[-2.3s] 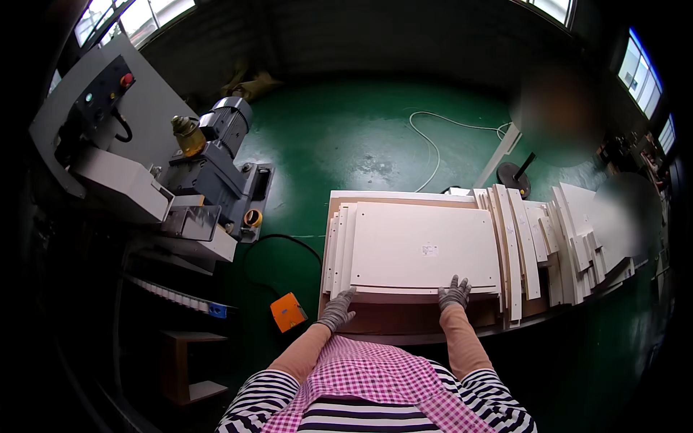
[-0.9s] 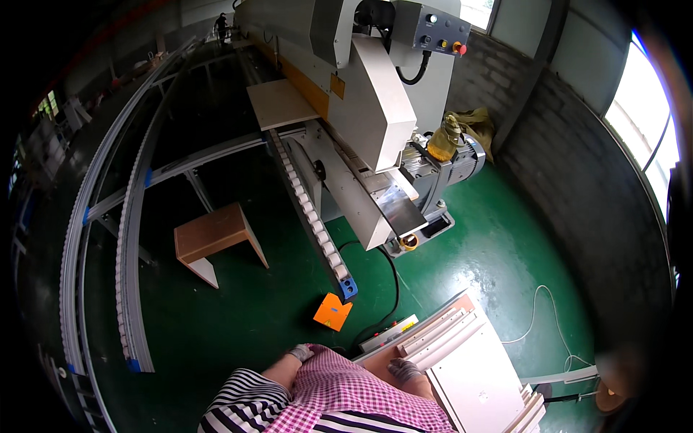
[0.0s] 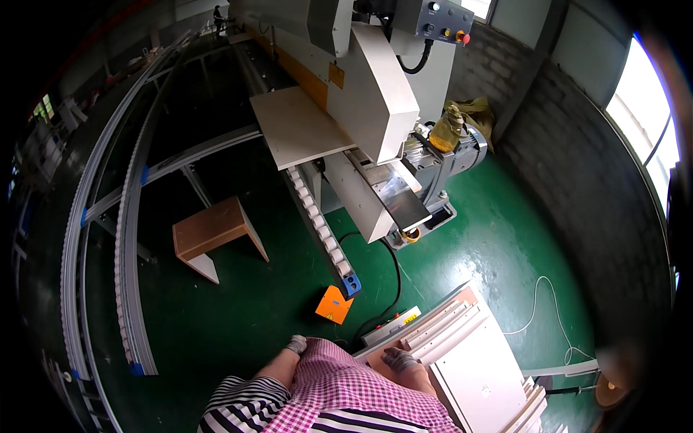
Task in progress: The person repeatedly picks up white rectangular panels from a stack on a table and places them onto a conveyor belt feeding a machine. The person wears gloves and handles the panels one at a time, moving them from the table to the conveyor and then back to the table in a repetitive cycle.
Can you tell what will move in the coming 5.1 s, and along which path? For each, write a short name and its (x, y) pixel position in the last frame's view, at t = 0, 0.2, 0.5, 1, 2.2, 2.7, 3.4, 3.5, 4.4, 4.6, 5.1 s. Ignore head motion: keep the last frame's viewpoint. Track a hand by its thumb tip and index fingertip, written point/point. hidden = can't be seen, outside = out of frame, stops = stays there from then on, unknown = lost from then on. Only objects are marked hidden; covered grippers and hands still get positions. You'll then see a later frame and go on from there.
white rectangular panel with drilled holes: (299, 127) (299, 127) (299, 127) (299, 127) (452, 339) (486, 391) (488, 387) (488, 387) (480, 374) stops
left hand: (305, 334)/(304, 339) (301, 332)/(302, 336) (293, 320)/(297, 323) (276, 227)/(266, 218) (390, 254)/(378, 249) (431, 325)/(432, 316) (427, 348)/(424, 333) (428, 352)/(425, 336) (330, 340)/(324, 343) (294, 342)/(290, 340) (314, 343)/(308, 343)
right hand: (382, 358)/(387, 351) (379, 353)/(381, 347) (376, 325)/(374, 324) (378, 284)/(369, 285) (445, 399)/(436, 405) (452, 423)/(467, 429) (464, 425)/(477, 429) (463, 425)/(478, 429) (422, 398)/(431, 395) (419, 373)/(420, 370) (390, 366)/(392, 359)

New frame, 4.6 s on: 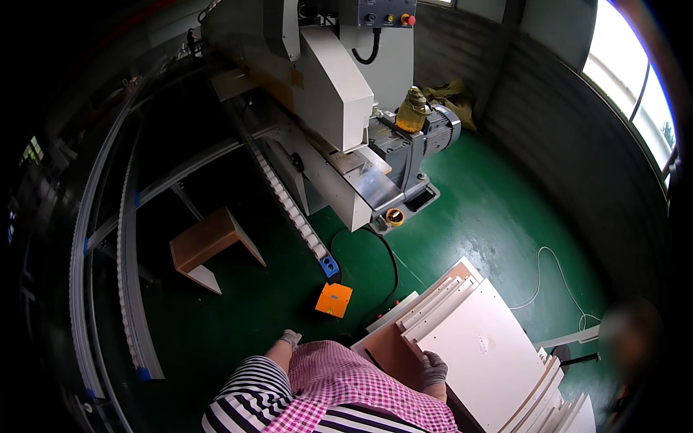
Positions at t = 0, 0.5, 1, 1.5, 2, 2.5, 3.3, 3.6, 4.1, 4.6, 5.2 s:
white grooved panel: (233, 83) (233, 83) (233, 83) (233, 83) (233, 83) (233, 83) (309, 158) (338, 170) (415, 222) (466, 327) (502, 375)
left hand: (300, 343)/(297, 342) (318, 341)/(314, 342) (322, 334)/(321, 333) (318, 338)/(316, 341) (316, 342)/(313, 343) (283, 283)/(273, 279) (299, 199)/(286, 182) (298, 191)/(286, 177) (304, 176)/(293, 164) (366, 216)/(348, 216) (418, 307)/(426, 296)
right hand: (422, 358)/(423, 355) (392, 353)/(393, 347) (392, 353)/(394, 347) (388, 354)/(391, 348) (381, 352)/(382, 346) (372, 333)/(371, 327) (354, 291)/(354, 289) (347, 273)/(344, 275) (396, 319)/(386, 314) (445, 396)/(444, 401) (473, 413)/(487, 416)

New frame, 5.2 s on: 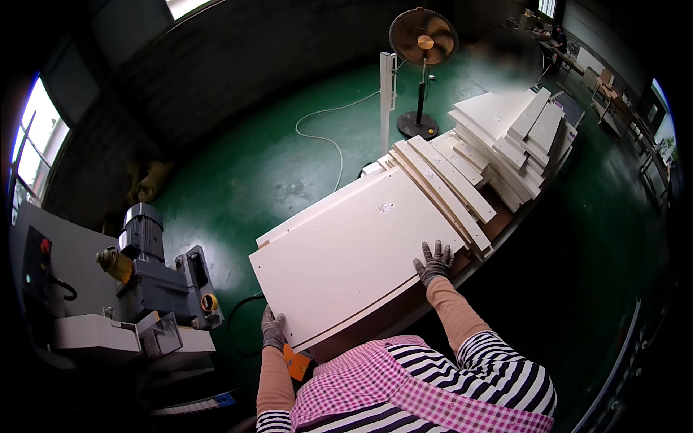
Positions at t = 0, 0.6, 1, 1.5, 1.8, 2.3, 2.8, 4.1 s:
white grooved panel: (355, 258) (359, 240) (354, 243) (339, 253) stops
left hand: (282, 315)/(273, 303) (292, 298)/(279, 288) (303, 310)/(298, 309) (309, 323)/(308, 319) (312, 321)/(309, 317) (309, 324)/(308, 319) (306, 383)/(307, 383) (323, 393)/(327, 393)
right hand: (416, 263)/(426, 244) (422, 243)/(432, 225) (422, 241)/(432, 225) (369, 294)/(377, 269) (369, 295)/(376, 270) (371, 293)/(378, 266) (316, 310)/(314, 308) (290, 355)/(288, 354)

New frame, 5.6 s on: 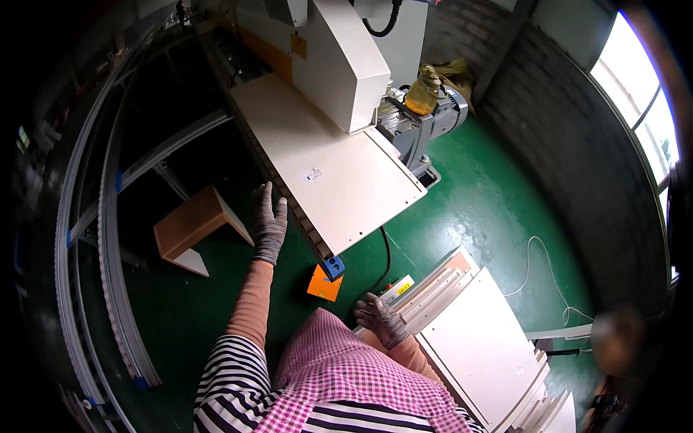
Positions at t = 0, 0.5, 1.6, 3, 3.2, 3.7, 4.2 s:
long white grooved panel: (316, 157) (352, 196) (444, 322) (492, 362) (495, 357) (485, 348) (486, 349)
left hand: (283, 200)/(269, 184) (287, 169)/(275, 150) (358, 194)/(338, 194) (435, 295)/(437, 290) (437, 296)/(437, 292) (414, 318)/(409, 313) (335, 310)/(335, 308)
right hand: (379, 302)/(368, 296) (396, 303)/(380, 296) (450, 418)/(443, 412) (466, 405)/(482, 405) (465, 406)/(481, 406) (457, 389)/(473, 387) (427, 346)/(429, 338)

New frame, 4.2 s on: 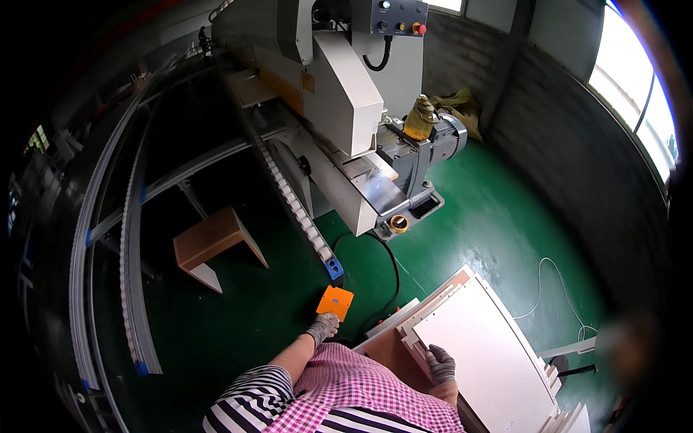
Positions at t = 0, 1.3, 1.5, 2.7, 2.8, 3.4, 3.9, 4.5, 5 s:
long white grooved panel: (251, 88) (251, 88) (251, 88) (251, 88) (251, 88) (352, 172) (422, 255) (456, 340) (494, 381)
left hand: (339, 320)/(340, 319) (320, 339)/(318, 339) (314, 329)/(314, 329) (287, 234)/(279, 222) (288, 227)/(279, 213) (299, 186)/(292, 170) (301, 157)/(291, 151) (366, 212)/(349, 211) (422, 294)/(421, 292)
right hand: (427, 355)/(429, 348) (393, 352)/(392, 343) (387, 350)/(387, 342) (371, 307)/(364, 302) (369, 303)/(363, 300) (386, 303)/(370, 300) (436, 361)/(422, 357) (455, 423)/(443, 427) (466, 411)/(482, 420)

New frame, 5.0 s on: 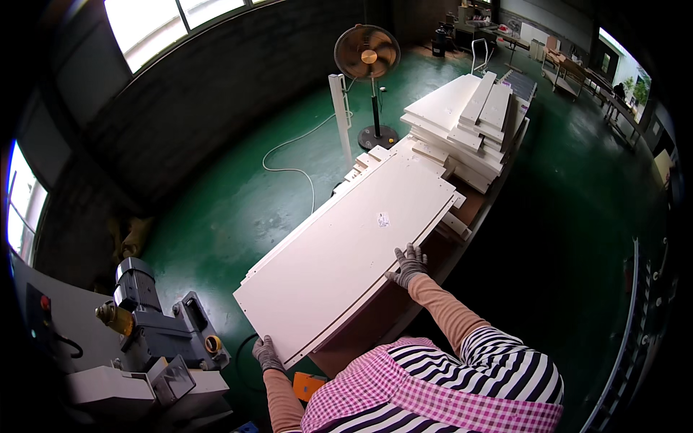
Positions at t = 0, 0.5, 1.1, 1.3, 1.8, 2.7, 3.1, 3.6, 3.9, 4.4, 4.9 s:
long white grooved panel: (349, 255) (353, 248) (350, 238) (352, 241) stops
left hand: (267, 336)/(267, 335) (271, 326)/(273, 329) (271, 333)/(279, 334) (283, 347)/(288, 349) (254, 379)/(249, 374) (212, 409)/(200, 412) (211, 412)/(198, 415) (211, 423)/(197, 429) (211, 425)/outside outside outside
right hand: (387, 273)/(399, 248) (390, 261)/(402, 237) (373, 278)/(385, 256) (373, 282)/(390, 260) (373, 283)/(387, 263) (366, 297)/(371, 274) unknown

